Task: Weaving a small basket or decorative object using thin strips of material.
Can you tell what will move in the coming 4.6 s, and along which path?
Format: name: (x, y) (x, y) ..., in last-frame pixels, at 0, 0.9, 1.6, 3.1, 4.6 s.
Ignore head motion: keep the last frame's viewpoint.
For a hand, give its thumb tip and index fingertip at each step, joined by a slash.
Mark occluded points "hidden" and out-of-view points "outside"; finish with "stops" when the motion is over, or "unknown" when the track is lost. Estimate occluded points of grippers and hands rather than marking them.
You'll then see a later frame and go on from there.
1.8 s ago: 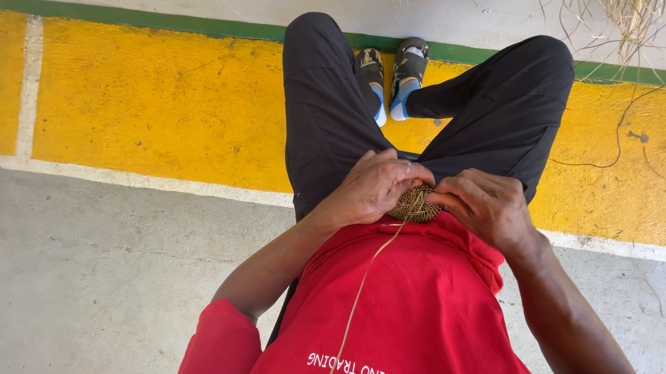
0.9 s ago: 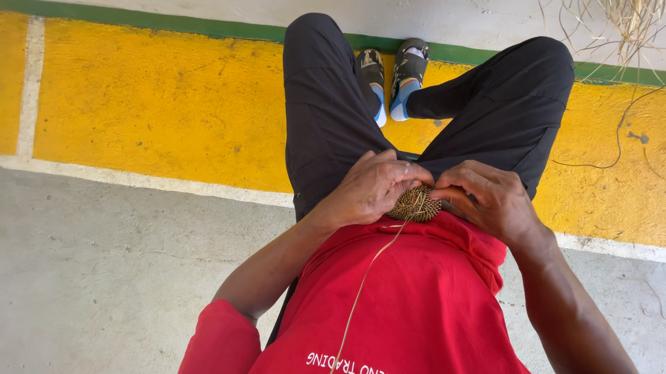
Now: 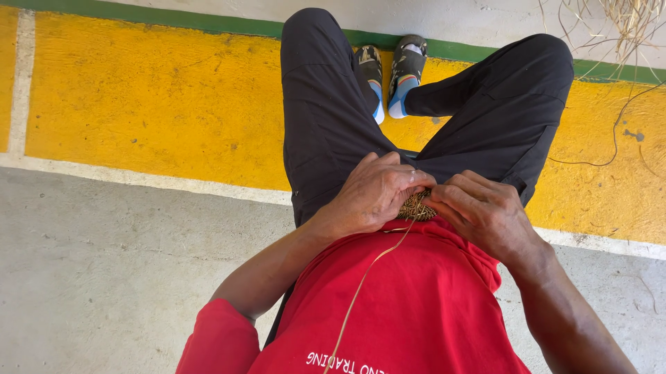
small round woven basket piece: (417, 207) (416, 207) (413, 204) (400, 193) (406, 197)
awl with blue handle: hidden hidden hidden (465, 203) (442, 223)
long thin weaving strip: (360, 285) (375, 287) (375, 289) (343, 269) (340, 281)
left hand: (413, 191)/(432, 184) (412, 191)/(432, 180) (420, 185)/(415, 184) (397, 171)/(401, 168) (404, 185)/(414, 159)
right hand: (429, 206)/(440, 199) (424, 199)/(438, 194) (429, 193)/(437, 194) (458, 217)/(464, 197) (440, 181)/(431, 171)

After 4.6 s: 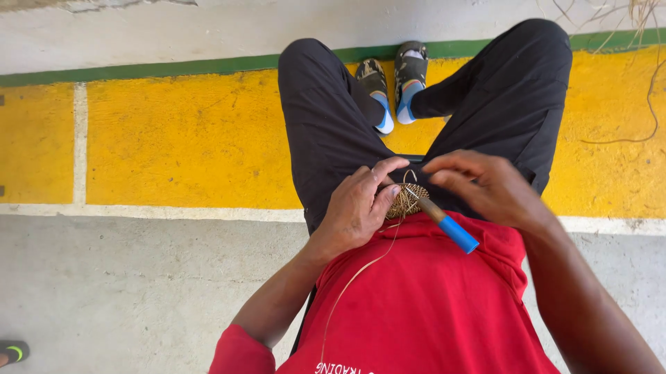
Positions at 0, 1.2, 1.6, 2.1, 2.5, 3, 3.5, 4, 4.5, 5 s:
small round woven basket piece: (407, 199) (392, 206) (400, 147) (395, 136) (401, 90) stops
awl with blue handle: (444, 221) (431, 219) (455, 168) (414, 179) (389, 134) stops
small knife with wooden handle: hidden hidden hidden hidden outside outside outside (416, 141) (412, 136) (457, 127)
long thin weaving strip: (346, 288) (336, 284) (435, 247) (329, 268) (339, 224) (328, 208) (326, 247) (336, 266) (343, 276) (325, 258)
left hand: (398, 189)/(405, 163) (393, 189)/(405, 185) (392, 160)/(390, 171) (401, 160)/(406, 163) (393, 139)/(396, 147) (388, 135)/(391, 144) (393, 146)/(395, 146) (400, 148)/(399, 150) (406, 148)/(403, 149) (372, 129)/(385, 115)
right hand: (436, 180)/(428, 171) (404, 184)/(397, 177) (432, 140)/(429, 127) (436, 143)/(434, 126) outside outside outside (421, 155)/(428, 119) (415, 145)/(420, 120) (465, 133)/(454, 127)

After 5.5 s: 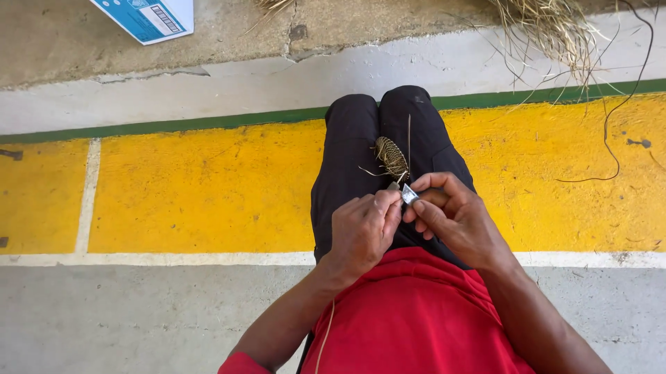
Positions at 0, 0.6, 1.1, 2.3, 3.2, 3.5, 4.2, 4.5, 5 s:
small knife with wooden handle: (418, 197) (417, 196) (417, 200) (422, 202) (420, 207) (426, 204) (428, 214) stops
long thin weaving strip: (329, 326) (330, 328) (325, 326) (322, 331) (322, 333) (322, 334) (353, 319) stops
left hand: (401, 200)/(397, 195) (399, 202)/(395, 199) (392, 206)/(389, 201) (392, 206)/(389, 201) (394, 215)/(393, 207) (393, 213)/(392, 206) (410, 221)/(408, 224) (414, 223)/(411, 228) (412, 226)/(410, 232)
right hand: (420, 202)/(415, 188) (418, 201)/(414, 189) (419, 207)/(417, 196) (424, 208)/(416, 203) (413, 211)/(409, 207) (420, 209)/(417, 204) (432, 218)/(426, 206) stops

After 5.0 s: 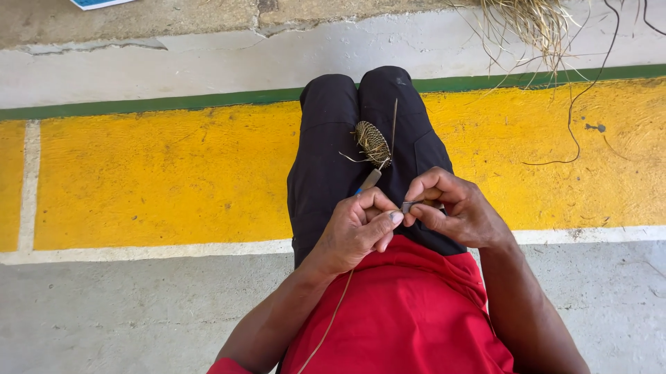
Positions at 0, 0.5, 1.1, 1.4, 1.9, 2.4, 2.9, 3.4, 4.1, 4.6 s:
small round woven basket piece: (373, 143) (373, 143) (373, 143) (373, 143) (373, 143) (373, 143) (373, 143) (366, 168) (357, 177) (388, 218)
awl with blue handle: (369, 182) (369, 182) (369, 182) (369, 182) (369, 182) (369, 182) (369, 182) (369, 182) (369, 182) (407, 229)
small knife with wooden handle: (414, 207) (412, 205) (409, 203) (435, 178) (401, 192) (435, 181) (470, 166) (414, 12) outside hidden
long thin weaving strip: (335, 314) (334, 315) (307, 325) (305, 328) (304, 333) (310, 314) (309, 310) (309, 182) (284, 179) (288, 190)
left hand: (397, 214)/(394, 221) (390, 218)/(391, 221) (393, 213)/(392, 217) (385, 205)/(382, 204) (383, 205)/(380, 203) (372, 187)/(373, 190) (381, 199)/(382, 202) (380, 213)/(380, 211) (372, 184)/(371, 176) (390, 228)/(390, 221)
right hand: (417, 209)/(413, 197) (452, 188)/(454, 180) (413, 207)/(407, 200) (432, 188)/(428, 169) (402, 196)/(398, 188) (439, 186)/(431, 170) (485, 123)/(479, 116) (386, 19)/(382, 22) (440, 156)/(431, 161) (398, 236)/(402, 210)

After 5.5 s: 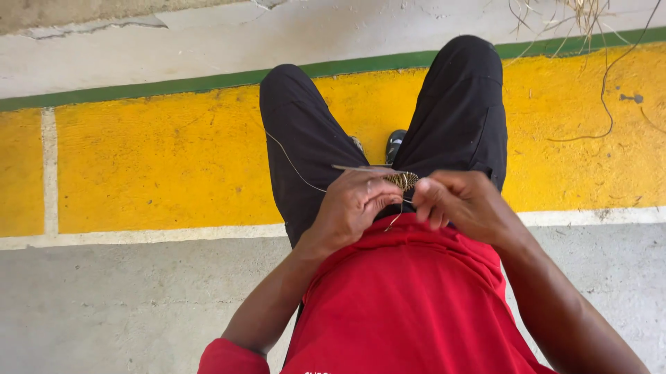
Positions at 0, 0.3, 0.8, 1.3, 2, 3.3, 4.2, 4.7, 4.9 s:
small round woven basket piece: (402, 181) (382, 186) (382, 208) (372, 209) (376, 209) (406, 201) (415, 203) (424, 203) (421, 203)
long thin weaving strip: (291, 165) (298, 160) (391, 212) (526, 286) (508, 253) (497, 269) (425, 157) (419, 132) (417, 124)
left hand: (397, 199)/(396, 193) (398, 201)/(392, 189) (391, 199)/(388, 205) (389, 206)/(389, 208) (394, 221)/(393, 217) (385, 205)/(389, 201) (391, 203)/(394, 203) (384, 204)/(398, 200) (385, 202)/(396, 198)
right hand: (425, 183)/(419, 199) (448, 202)/(444, 211) (451, 183)/(455, 181) (406, 208)/(407, 200) (407, 211)/(410, 202) (417, 217)/(412, 210) (497, 54)/(476, 53) unknown

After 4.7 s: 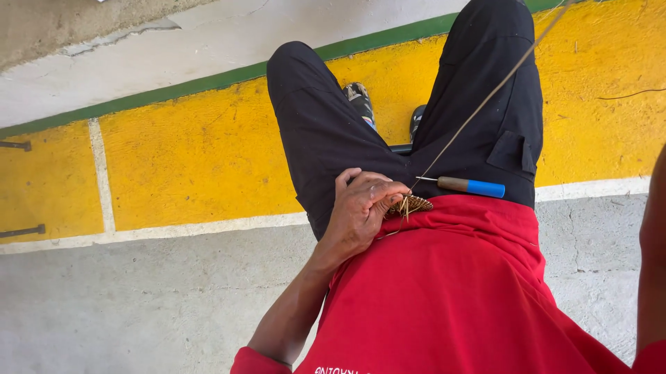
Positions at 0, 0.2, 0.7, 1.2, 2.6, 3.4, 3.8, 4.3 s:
small round woven basket piece: (410, 205) (409, 204) (402, 199) (399, 198) (402, 201) (401, 202) (399, 205) (411, 214)
long thin weaving strip: (419, 120) (417, 111) (414, 89) (538, 145) (536, 129) (504, 130) (501, 131) (537, 214)
left hand: (393, 197)/(407, 191) (394, 195)/(405, 190) (403, 194)/(403, 186) (410, 197)/(410, 178) (400, 181)/(401, 181) (398, 184)/(400, 183) (397, 188)/(396, 185) (403, 210)/(397, 203)

